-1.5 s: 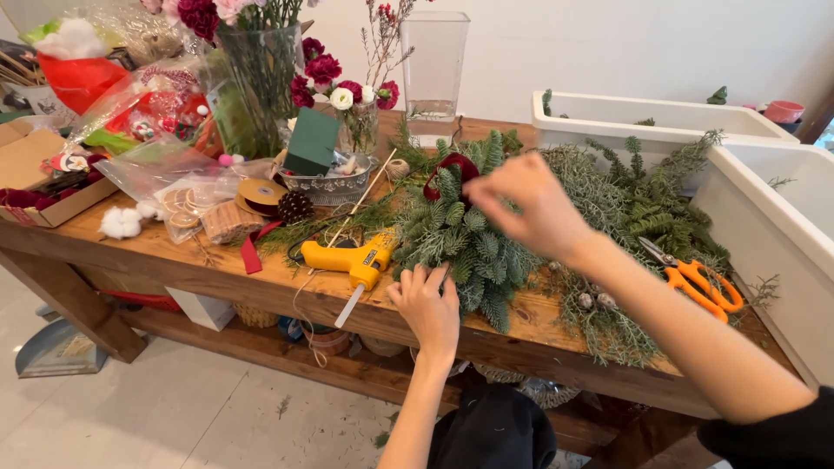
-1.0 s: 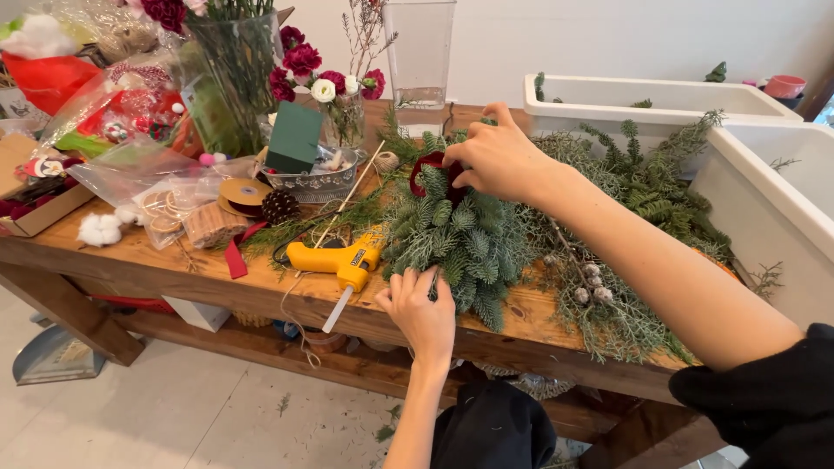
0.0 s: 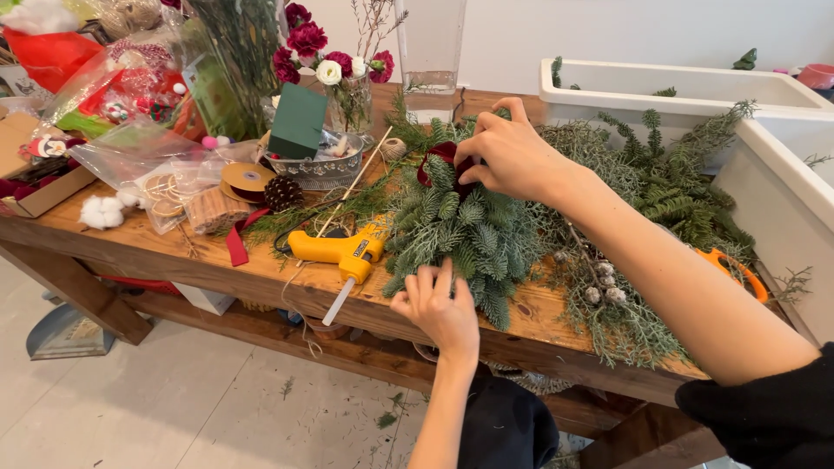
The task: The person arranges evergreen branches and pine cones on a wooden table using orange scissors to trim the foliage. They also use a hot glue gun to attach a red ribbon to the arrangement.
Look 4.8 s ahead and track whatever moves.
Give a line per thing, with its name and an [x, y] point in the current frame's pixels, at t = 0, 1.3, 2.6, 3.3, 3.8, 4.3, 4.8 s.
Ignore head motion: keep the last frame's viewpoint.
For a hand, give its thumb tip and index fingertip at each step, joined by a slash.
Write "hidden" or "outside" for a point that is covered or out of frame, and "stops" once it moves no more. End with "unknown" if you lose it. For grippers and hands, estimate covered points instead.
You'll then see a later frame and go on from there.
small evergreen tree arrangement with red ribbon: [465, 228] [470, 225] [474, 217] [506, 243] [506, 245] stops
left hand: [450, 275]/[453, 264] [455, 270]/[456, 258] [391, 253]/[386, 235] [444, 248]/[440, 241] [442, 256]/[437, 246] [449, 269]/[438, 261] [407, 289]/[408, 265]
right hand: [459, 182]/[463, 167] [458, 182]/[463, 168] [470, 135]/[491, 127] [498, 178]/[514, 175] [500, 183]/[515, 179] [501, 190]/[517, 184] [484, 175]/[514, 171]

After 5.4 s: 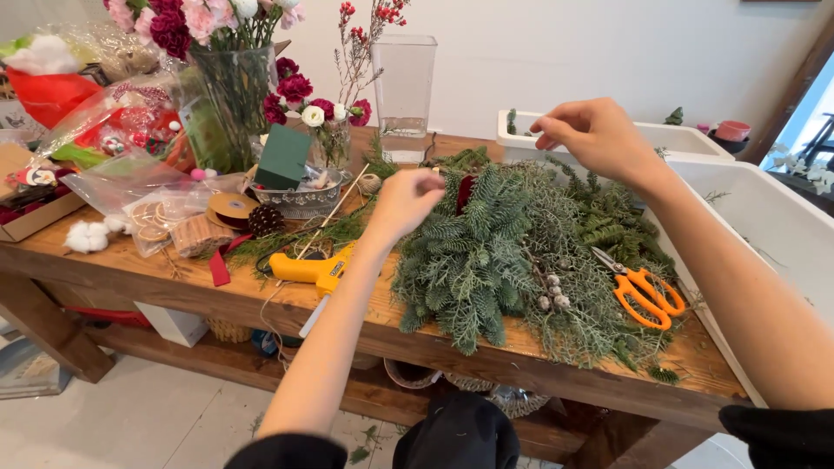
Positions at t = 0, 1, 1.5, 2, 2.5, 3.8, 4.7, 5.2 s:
small evergreen tree arrangement with red ribbon: [467, 254] [469, 245] [469, 252] [470, 253] [471, 246] [457, 250] [448, 242] [448, 210]
left hand: [442, 194]/[448, 187] [482, 189]/[465, 187] [478, 196]/[470, 198] [484, 208]/[477, 207] [484, 208]/[473, 207] [477, 199]/[462, 195] [436, 181]/[442, 181] [430, 147]/[435, 157]
right hand: [539, 122]/[530, 134] [595, 159]/[584, 172] [514, 286]/[516, 268] [483, 314]/[487, 321] [428, 305]/[435, 282] [582, 308]/[570, 303] [561, 318]/[550, 313] [535, 332]/[548, 302]

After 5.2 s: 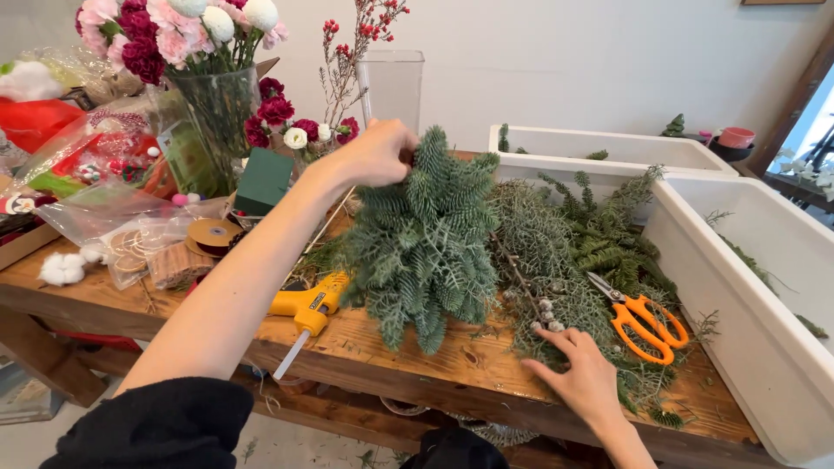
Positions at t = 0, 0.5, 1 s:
small evergreen tree arrangement with red ribbon: [422, 241] [431, 269] [431, 270]
left hand: [406, 173]/[409, 184] [405, 204]/[412, 201] [387, 185]/[401, 167]
right hand: [524, 363]/[537, 330] [557, 334]/[557, 318] [557, 333]/[554, 326]

